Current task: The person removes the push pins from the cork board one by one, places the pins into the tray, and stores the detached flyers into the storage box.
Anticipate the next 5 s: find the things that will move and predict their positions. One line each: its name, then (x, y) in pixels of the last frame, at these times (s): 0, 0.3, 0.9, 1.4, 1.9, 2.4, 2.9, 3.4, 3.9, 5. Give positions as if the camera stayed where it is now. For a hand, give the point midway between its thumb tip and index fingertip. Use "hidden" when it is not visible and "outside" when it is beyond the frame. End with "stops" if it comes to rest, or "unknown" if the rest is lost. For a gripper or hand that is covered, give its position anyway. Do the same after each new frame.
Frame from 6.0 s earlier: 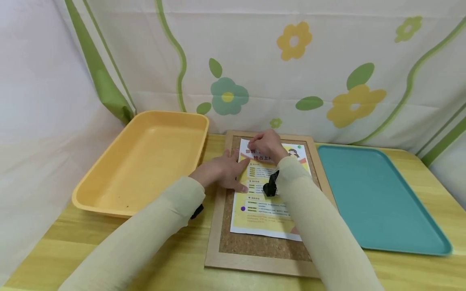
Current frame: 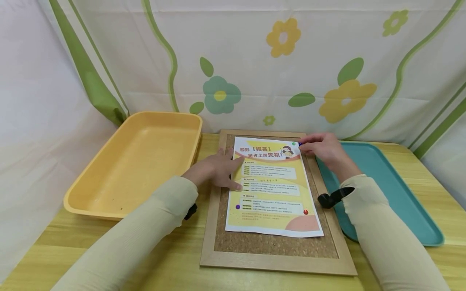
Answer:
blue push pin: (300, 144) (303, 144) (313, 146) (319, 150) (323, 151) (325, 153) hidden hidden hidden (323, 153)
right hand: (300, 144) (303, 144) (314, 146) (322, 149) (325, 150) stops

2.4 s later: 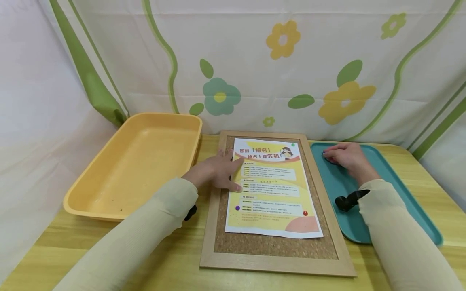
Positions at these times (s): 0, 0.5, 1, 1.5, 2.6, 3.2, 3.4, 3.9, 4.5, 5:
right hand: (325, 153) (325, 153) (325, 154) (325, 154) (325, 151) (326, 151) (325, 150) (321, 147) (302, 140) (297, 143)

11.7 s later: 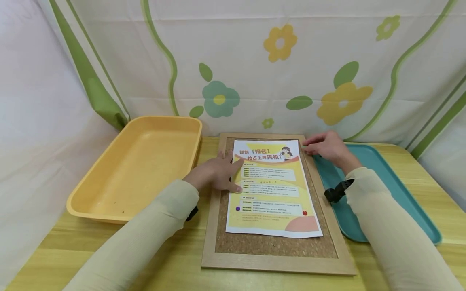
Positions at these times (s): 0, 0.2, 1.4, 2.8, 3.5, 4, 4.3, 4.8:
right hand: (305, 145) (309, 146) (324, 150) stops

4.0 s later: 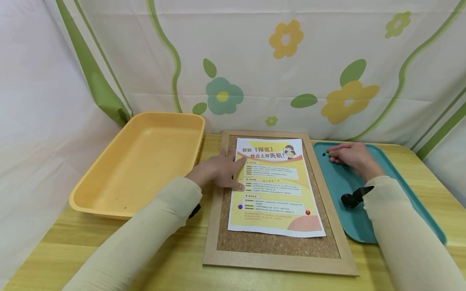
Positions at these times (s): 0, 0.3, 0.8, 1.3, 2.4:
right hand: (332, 151) (330, 150) (330, 151) (330, 147) (288, 156)

